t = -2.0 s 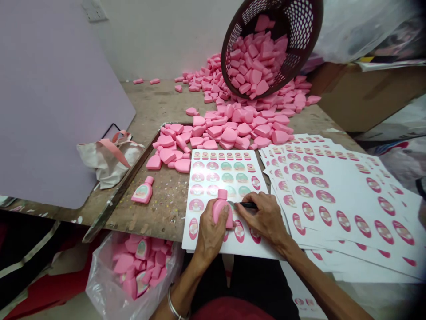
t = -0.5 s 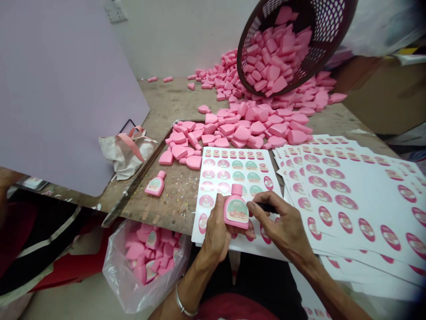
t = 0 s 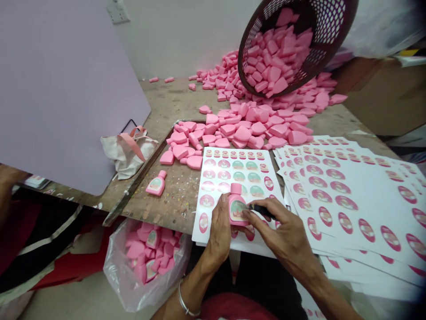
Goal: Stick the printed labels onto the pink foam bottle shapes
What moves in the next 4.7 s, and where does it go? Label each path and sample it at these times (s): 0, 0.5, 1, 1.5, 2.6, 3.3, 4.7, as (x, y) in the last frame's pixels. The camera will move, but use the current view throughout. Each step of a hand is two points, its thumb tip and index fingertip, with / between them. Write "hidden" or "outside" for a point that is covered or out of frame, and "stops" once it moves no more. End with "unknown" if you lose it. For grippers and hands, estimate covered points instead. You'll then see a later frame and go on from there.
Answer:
black tweezers: (262, 211) (265, 205) (262, 209) (262, 210) (274, 211) (289, 213) (267, 194)
pink foam bottle: (237, 207) (235, 210) (236, 211) (237, 208) (152, 234) hidden hidden
pink foam bottle: (156, 184) (156, 184) (156, 184) (156, 184) (146, 222) hidden hidden
pink foam bottle: (194, 162) (194, 162) (194, 162) (194, 162) (194, 162) (191, 155) (226, 195)
left hand: (236, 210)/(229, 198) (219, 195)/(245, 200) (218, 195)/(243, 196) (248, 213)/(245, 200) (156, 234)/(160, 221) (200, 152)/(185, 155) (213, 183)/(234, 189)
right hand: (246, 210)/(248, 208) (249, 207)/(250, 209) (244, 211)/(247, 213) (247, 209)/(249, 209) (257, 210)/(259, 206) (273, 208)/(273, 206) (250, 187)/(249, 184)

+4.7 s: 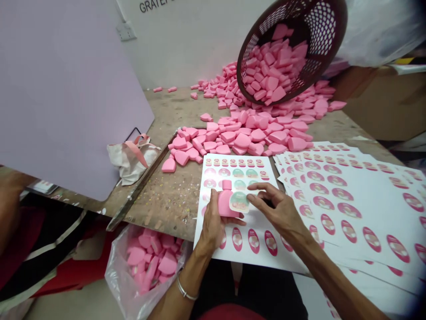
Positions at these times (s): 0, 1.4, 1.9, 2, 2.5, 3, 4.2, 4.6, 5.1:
black tweezers: (266, 201) (248, 196) (265, 204) (271, 207) (280, 195) (277, 195) (279, 201) (279, 200) (273, 193)
pink foam bottle: (226, 202) (222, 222) hidden hidden hidden hidden hidden hidden hidden
pink foam bottle: (169, 164) (169, 164) (169, 164) (171, 162) (183, 178) (250, 196) (247, 201) (248, 200) (243, 211)
green printed label: (239, 202) (225, 225) hidden hidden hidden hidden hidden hidden hidden
green printed label: (258, 199) (258, 199) (258, 199) (258, 199) (258, 199) (258, 199) (247, 203) (247, 202) (241, 212)
left hand: (213, 189)/(234, 195) (234, 234)/(230, 216) (165, 170)/(162, 174) (172, 158)/(164, 161) (192, 174)/(188, 174) (259, 191)/(255, 192) (230, 184)/(254, 189) (234, 184)/(255, 191) (262, 214)/(254, 206)
right hand: (249, 194)/(249, 191) (230, 206)/(238, 185) (247, 203)/(249, 195) (256, 204)/(256, 198) (274, 194)/(275, 195) (270, 193)/(270, 196) (258, 197)/(253, 191) (257, 195)/(254, 190) (253, 195)/(256, 183)

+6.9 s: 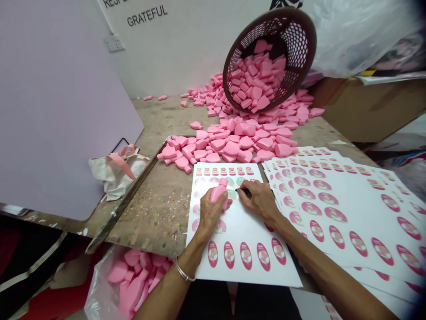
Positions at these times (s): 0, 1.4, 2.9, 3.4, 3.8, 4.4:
black tweezers: (244, 191) (249, 197) (253, 205) (283, 206) (261, 174) (260, 178)
pink foam bottle: (182, 163) (182, 163) (182, 163) (183, 160) (215, 178) (238, 182)
green printed label: (232, 194) (223, 200) hidden hidden hidden hidden
left hand: (228, 191)/(225, 189) (205, 189)/(226, 196) unknown
right hand: (240, 189)/(241, 190) (230, 194)/(229, 188) (237, 205)/(239, 198) (265, 201)/(263, 199) (256, 175)/(257, 175) (255, 177)/(256, 179)

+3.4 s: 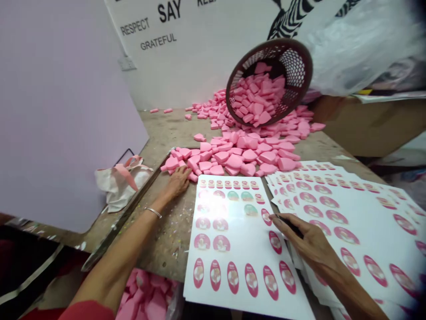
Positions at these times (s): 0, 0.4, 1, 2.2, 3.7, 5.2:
black tweezers: (291, 226) (267, 190) (265, 194) (259, 195) (269, 223) (272, 227)
pink foam bottle: (188, 172) (220, 192) (243, 197) (241, 197) (236, 218) hidden
green printed label: (247, 196) (247, 196) (247, 196) (249, 195) (238, 215) hidden
left hand: (189, 181)/(194, 173) (225, 189)/(223, 191) (253, 192)/(249, 193) (248, 191)/(246, 193) (218, 197)/(247, 205) (168, 172)/(168, 172)
right hand: (272, 219)/(269, 217) (262, 191)/(262, 191) (261, 193)/(261, 195) (256, 194)/(260, 194) (249, 217)/(245, 210) (253, 228)/(252, 216)

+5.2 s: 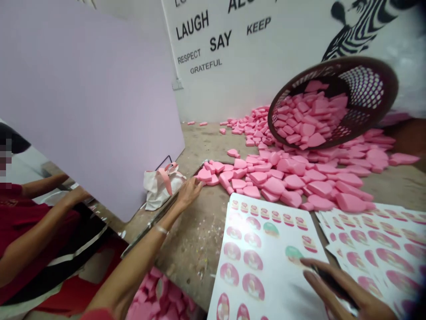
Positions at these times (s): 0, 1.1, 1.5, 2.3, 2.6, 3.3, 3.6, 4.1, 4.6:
black tweezers: (333, 285) hidden hidden (328, 260) (322, 261) (351, 272) (357, 290) (350, 291) (347, 288)
pink foam bottle: hidden (195, 270) (197, 262) (292, 262) (293, 259) (290, 257) (294, 264) (297, 269) (294, 267)
green printed label: (294, 255) (294, 255) (294, 255) (299, 252) (299, 253) (304, 251) (298, 261) (291, 263) (289, 261)
left hand: (202, 183)/(201, 184) (177, 219)/(182, 217) (204, 266)/(189, 251) (309, 263)/(295, 252) (304, 253)/(296, 251) (296, 246)/(289, 243) (275, 240)/(298, 252) (272, 239)/(304, 254) (270, 237)/(300, 251)

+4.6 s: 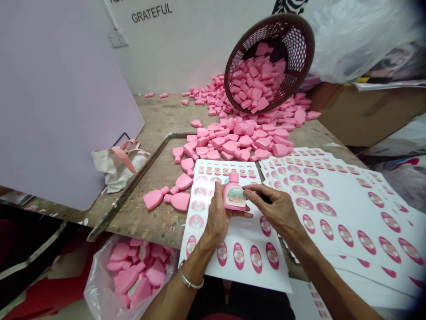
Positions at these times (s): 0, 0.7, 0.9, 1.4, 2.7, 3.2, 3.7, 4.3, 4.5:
black tweezers: (264, 197) (267, 191) (253, 194) (252, 207) (242, 178) (253, 176) (247, 180) stops
pink foam bottle: (234, 195) (234, 195) (234, 206) hidden hidden hidden hidden hidden hidden
pink foam bottle: (153, 199) (153, 199) (153, 199) (153, 199) (221, 179) (214, 180) (221, 185) stops
green printed label: (236, 196) (234, 197) (236, 209) hidden hidden hidden hidden hidden hidden
left hand: (219, 181)/(240, 185) (249, 199)/(239, 188) (249, 221)/(241, 200) (142, 229)/(141, 221) (227, 173)/(224, 176) (213, 170)/(217, 177) (208, 170)/(229, 179) (209, 171)/(229, 179) (213, 170)/(230, 180)
right hand: (245, 192)/(243, 190) (248, 192)/(252, 183) (236, 199)/(242, 180) (237, 209)/(239, 201) (236, 178)/(241, 179) (239, 174)/(247, 180) (234, 178)/(236, 177) (231, 179)/(235, 179) (230, 179)/(235, 179)

